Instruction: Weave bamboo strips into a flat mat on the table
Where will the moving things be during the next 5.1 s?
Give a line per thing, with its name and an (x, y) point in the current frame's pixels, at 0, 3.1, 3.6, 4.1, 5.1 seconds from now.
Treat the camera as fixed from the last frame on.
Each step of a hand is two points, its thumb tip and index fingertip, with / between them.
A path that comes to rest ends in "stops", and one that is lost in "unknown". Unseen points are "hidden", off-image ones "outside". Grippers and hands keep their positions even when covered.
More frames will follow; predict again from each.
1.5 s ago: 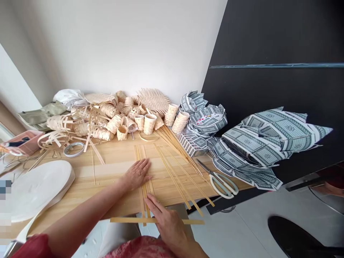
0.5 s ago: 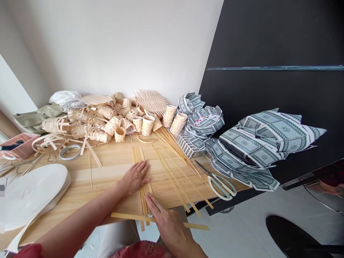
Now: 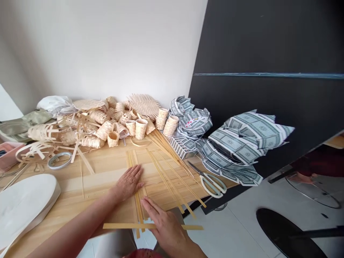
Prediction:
long flat bamboo strip: (153, 226) hidden hidden hidden (164, 196)

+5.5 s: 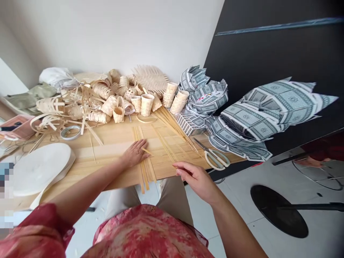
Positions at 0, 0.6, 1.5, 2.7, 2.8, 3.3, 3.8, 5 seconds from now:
long flat bamboo strip: (179, 171) (178, 174) (151, 129) (148, 130) (148, 130) (157, 125) (163, 139) (197, 203)
right hand: (177, 170)/(171, 167) (174, 172)/(169, 171) (138, 126)/(139, 127) (138, 127)/(135, 123) (137, 127)/(135, 123) (146, 121)/(144, 121) (156, 137)/(154, 141) (182, 198)/(179, 198)

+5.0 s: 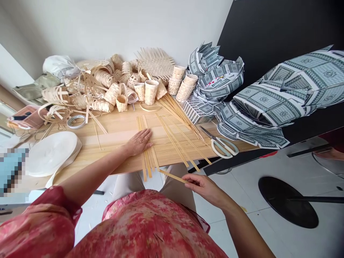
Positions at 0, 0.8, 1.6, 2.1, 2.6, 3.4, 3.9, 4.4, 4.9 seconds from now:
long flat bamboo strip: (199, 188) (197, 183) (200, 179) (190, 180) (188, 179) (177, 168) (169, 159) (165, 152) (163, 145)
right hand: (185, 183)/(181, 183) (178, 178)/(174, 179) (178, 174)/(172, 176) (172, 175)/(167, 175) (167, 170)/(164, 173) (165, 166)/(160, 170) (162, 160)/(160, 164) (159, 153)/(158, 155) (156, 147)/(155, 148)

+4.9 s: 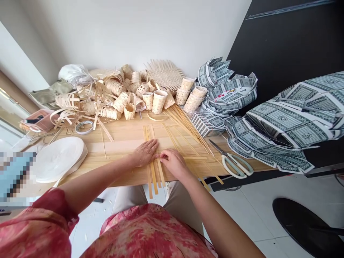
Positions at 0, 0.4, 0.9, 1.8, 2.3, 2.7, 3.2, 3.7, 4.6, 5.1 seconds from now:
long flat bamboo strip: (170, 158) (170, 156) (166, 155) (162, 149) stops
left hand: (160, 156)/(158, 144) (159, 156)/(158, 144) (159, 156)/(158, 144) (159, 157)/(159, 144) (159, 157)/(159, 144) (159, 156)/(159, 145) (158, 152)/(158, 142) (154, 163)/(161, 155) stops
right hand: (162, 158)/(162, 160) (164, 155)/(163, 156) (168, 154)/(167, 157) (161, 147)/(160, 149) (160, 147)/(158, 148) (150, 189)/(147, 173) (150, 192)/(147, 173) (149, 191)/(148, 173) (149, 189)/(147, 172) (158, 163)/(151, 156)

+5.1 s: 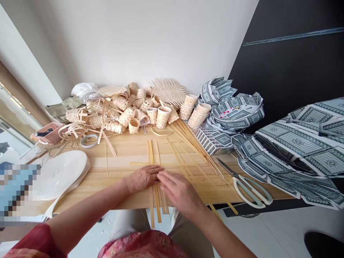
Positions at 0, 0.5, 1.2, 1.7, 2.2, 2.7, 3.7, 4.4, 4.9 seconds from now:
right hand: (162, 184)/(154, 175) (158, 157)/(150, 152) (156, 158)/(148, 154) (160, 146)/(154, 141) (154, 143)/(153, 141) (154, 143)/(153, 141) (155, 155)/(151, 152) (154, 157)/(152, 152) (152, 157)/(150, 154)

